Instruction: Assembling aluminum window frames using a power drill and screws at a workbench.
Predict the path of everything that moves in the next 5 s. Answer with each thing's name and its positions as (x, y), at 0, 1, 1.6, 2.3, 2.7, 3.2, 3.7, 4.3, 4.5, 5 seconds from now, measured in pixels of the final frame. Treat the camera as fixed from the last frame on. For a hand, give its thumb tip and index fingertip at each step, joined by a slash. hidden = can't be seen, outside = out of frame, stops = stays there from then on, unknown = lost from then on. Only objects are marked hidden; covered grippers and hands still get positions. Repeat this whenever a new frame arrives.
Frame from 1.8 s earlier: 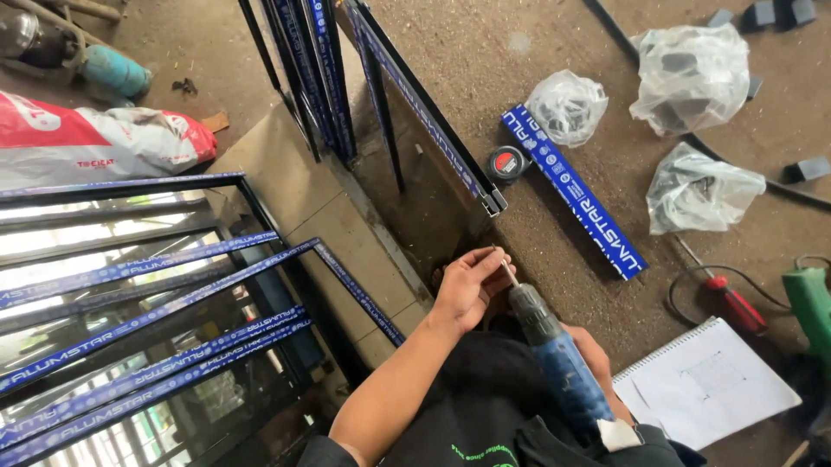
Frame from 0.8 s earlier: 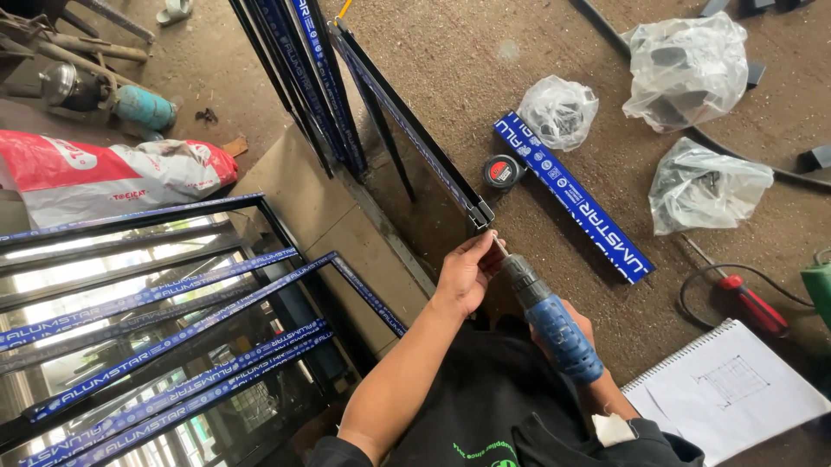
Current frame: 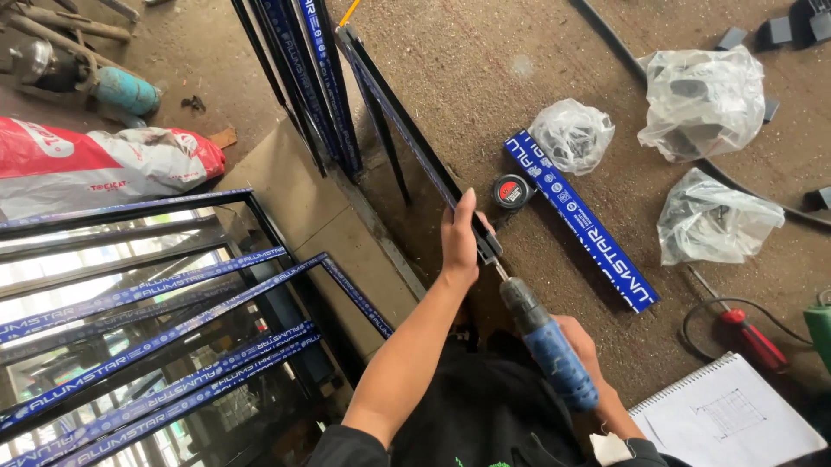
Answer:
blue cordless drill: (551, 350) (510, 374) (522, 384) (526, 394) (534, 394) (526, 387) (521, 380) (504, 374) (503, 375) (507, 381)
black aluminum frame with blue tape: (415, 140) (382, 174) (408, 168) (417, 170) (423, 171) (419, 166) (415, 166) (397, 170) (403, 171) (404, 170)
left hand: (471, 194)/(475, 207) (441, 249)/(446, 252) (457, 239)/(465, 244) (461, 243)/(468, 251) (464, 246)/(474, 252) (454, 243)/(469, 248) (449, 239)/(472, 256) (418, 234)/(441, 240) (422, 232)/(444, 238) (433, 232)/(460, 265)
right hand: (539, 345)/(539, 328) (520, 357)/(513, 338) (538, 365)/(548, 351) (539, 376)/(540, 356) (545, 375)/(545, 357) (533, 361)/(533, 346) (526, 351)/(526, 339) (514, 358)/(518, 347) (515, 362)/(515, 353) (524, 359)/(516, 342)

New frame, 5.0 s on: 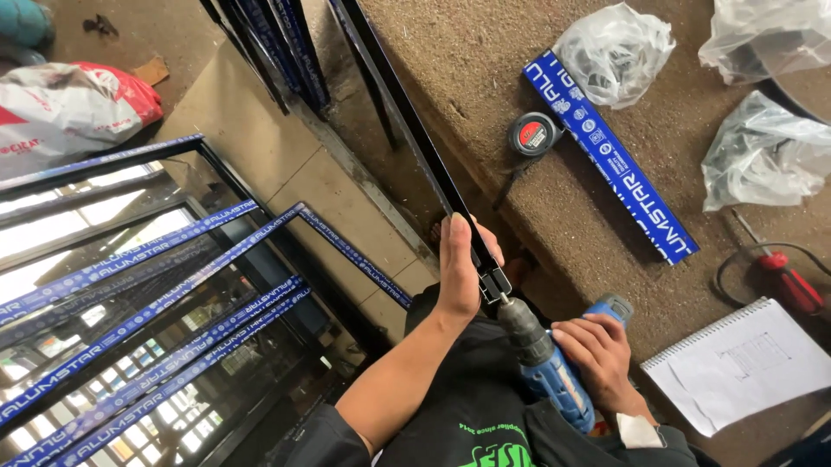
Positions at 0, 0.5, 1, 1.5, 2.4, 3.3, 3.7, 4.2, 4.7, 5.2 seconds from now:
blue cordless drill: (551, 372) (551, 372) (553, 370) (576, 365) (606, 350) (585, 366) (611, 356) (600, 376) (585, 366) (581, 372)
black aluminum frame with blue tape: (415, 136) (407, 140) (406, 139) (423, 120) (446, 104) (439, 123) (455, 133) (453, 137) (441, 130) (443, 129)
left hand: (459, 216)/(495, 252) (462, 224)/(489, 240) (465, 221)/(481, 232) (485, 227)/(508, 212) (538, 244)/(544, 213) (499, 198)/(511, 212) (514, 208)/(520, 232) (512, 213)/(533, 233) (518, 224)/(548, 257) (517, 218)/(526, 224)
right hand: (569, 347)/(557, 327) (573, 347)/(559, 329) (575, 350)/(561, 327) (591, 336)/(591, 320) (571, 315)/(618, 284) (588, 341)/(588, 318) (582, 338)/(590, 320) (581, 356)/(587, 328) (577, 349)/(577, 331) (592, 339)/(590, 329)

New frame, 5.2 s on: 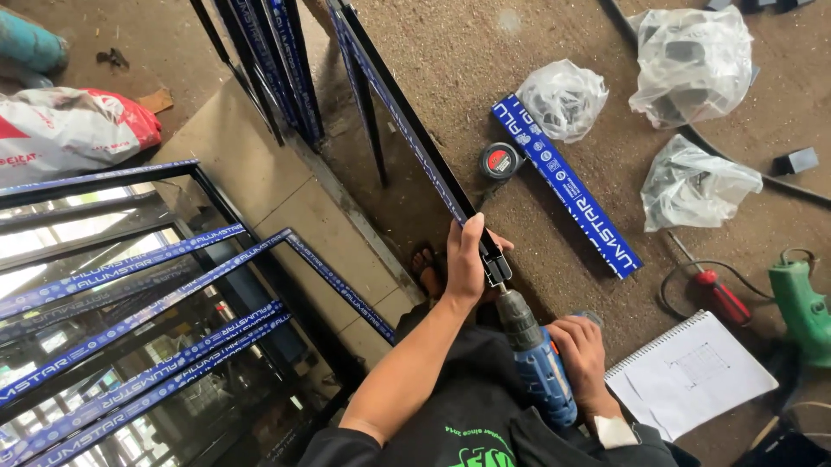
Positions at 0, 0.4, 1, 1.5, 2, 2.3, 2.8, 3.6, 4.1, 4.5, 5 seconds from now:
blue cordless drill: (538, 363) (536, 363) (546, 371) (568, 347) (577, 335) (570, 353) (609, 383) (616, 309) stops
black aluminum frame with blue tape: (418, 140) (417, 141) (421, 144) (429, 142) (430, 154) (453, 153) (376, 120) (417, 128) (393, 130) (379, 168) (375, 206)
left hand: (479, 216)/(488, 225) (477, 220)/(485, 221) (497, 231)/(494, 228) (498, 215)/(501, 221) (505, 222)/(510, 229) (510, 227)/(515, 241) (435, 172)/(451, 187) (483, 219)/(479, 176) (474, 223)/(481, 190) (338, 101)/(349, 106) (354, 151)/(345, 151)
right hand: (549, 336)/(547, 327) (549, 337)/(547, 326) (574, 346)/(563, 324) (544, 353)/(548, 335) (541, 349)/(540, 335) (550, 353)/(549, 343) (571, 390)/(570, 365) (493, 275)/(533, 221) (466, 226)/(488, 204) (453, 268)/(472, 256) (454, 302)/(472, 290)

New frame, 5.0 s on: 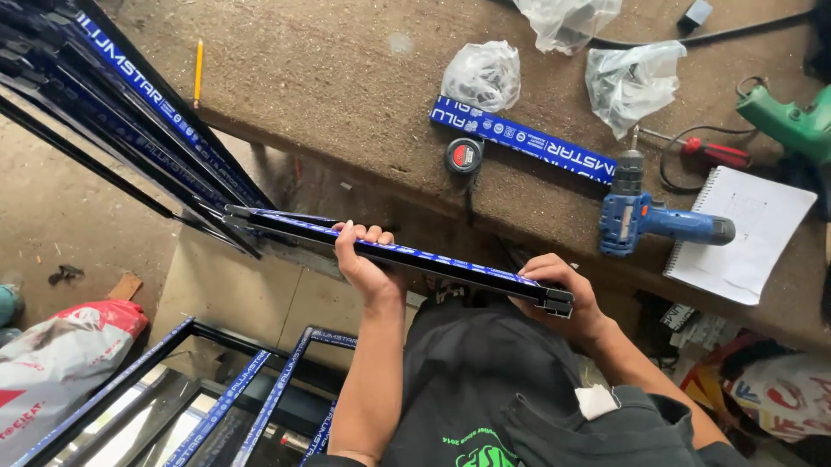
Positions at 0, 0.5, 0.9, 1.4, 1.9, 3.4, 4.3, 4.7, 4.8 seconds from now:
blue cordless drill: (643, 221) (643, 221) (643, 221) (643, 221) (643, 221) (649, 293) (647, 285) (647, 291) (651, 294)
black aluminum frame with blue tape: (396, 257) (401, 266) (416, 260) (395, 245) (395, 178) (448, 179) (433, 184) (441, 180) (440, 181)
left hand: (349, 222)/(341, 227) (352, 232)/(341, 234) (353, 230)/(345, 233) (374, 222)/(364, 223) (489, 198)/(476, 196) (517, 202)/(523, 212) (515, 205)/(516, 217) (535, 204)/(553, 221) (536, 205)/(554, 221)
right hand: (514, 296)/(524, 276) (532, 302)/(547, 282) (544, 306)/(555, 282) (511, 284)/(523, 264) (517, 258)/(522, 209) (632, 303)/(623, 297) (640, 286)/(618, 267) (638, 281)/(624, 272) (642, 280)/(628, 273)

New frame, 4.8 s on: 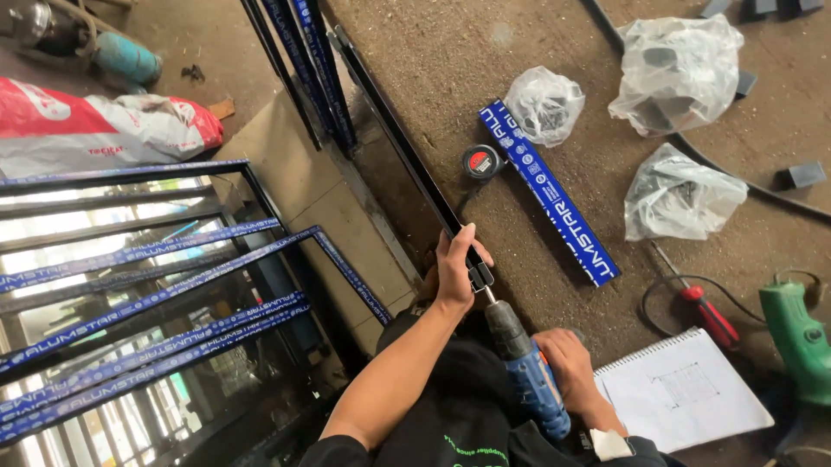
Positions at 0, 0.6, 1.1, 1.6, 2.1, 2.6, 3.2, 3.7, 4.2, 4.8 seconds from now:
blue cordless drill: (530, 372) (529, 367) (527, 365) (526, 367) (533, 361) (532, 348) (524, 361) (521, 360) (526, 361) (547, 360)
left hand: (471, 226)/(479, 250) (467, 223)/(472, 240) (462, 224)/(467, 234) (459, 224)/(468, 243) (459, 203)/(463, 231) (454, 203)/(453, 226) (443, 194)/(454, 222) (441, 193)/(453, 216) (444, 205)/(450, 208) (460, 212)/(462, 202)
right hand: (533, 357)/(530, 345) (532, 343)/(531, 333) (531, 336)/(531, 328) (539, 344)/(528, 318) (546, 338)/(535, 320) (544, 338)/(538, 317) (552, 349)/(532, 324) (544, 349)/(529, 324) (541, 343)/(530, 321) (554, 334)/(546, 312)

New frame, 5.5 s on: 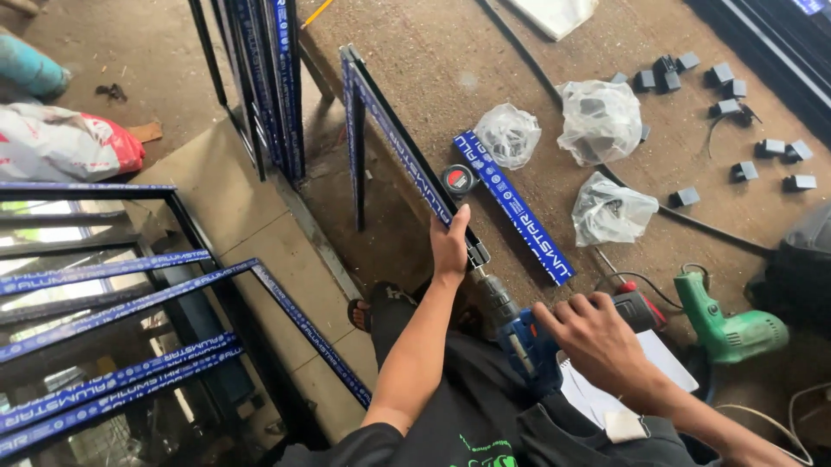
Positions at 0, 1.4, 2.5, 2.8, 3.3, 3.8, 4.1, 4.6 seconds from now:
blue cordless drill: (530, 340) (529, 338) (520, 341) (515, 348) (518, 352) (564, 335) (581, 268) (584, 272)
black aluminum frame with blue tape: (410, 156) (410, 156) (409, 155) (403, 161) (407, 158) (349, 139) (390, 153) (380, 174)
left hand: (465, 206)/(453, 191) (463, 210)/(460, 205) (461, 205)/(455, 211) (459, 202)/(450, 203) (455, 208)/(451, 199) (385, 172)/(392, 196) (427, 196)/(428, 201) (454, 224)/(426, 217)
right hand: (571, 330)/(541, 308) (547, 319)/(538, 308) (550, 325)/(533, 310) (557, 333)/(521, 303) (561, 338)/(521, 307) (576, 352)/(576, 311) (584, 295)/(602, 264) (441, 285)/(462, 240)

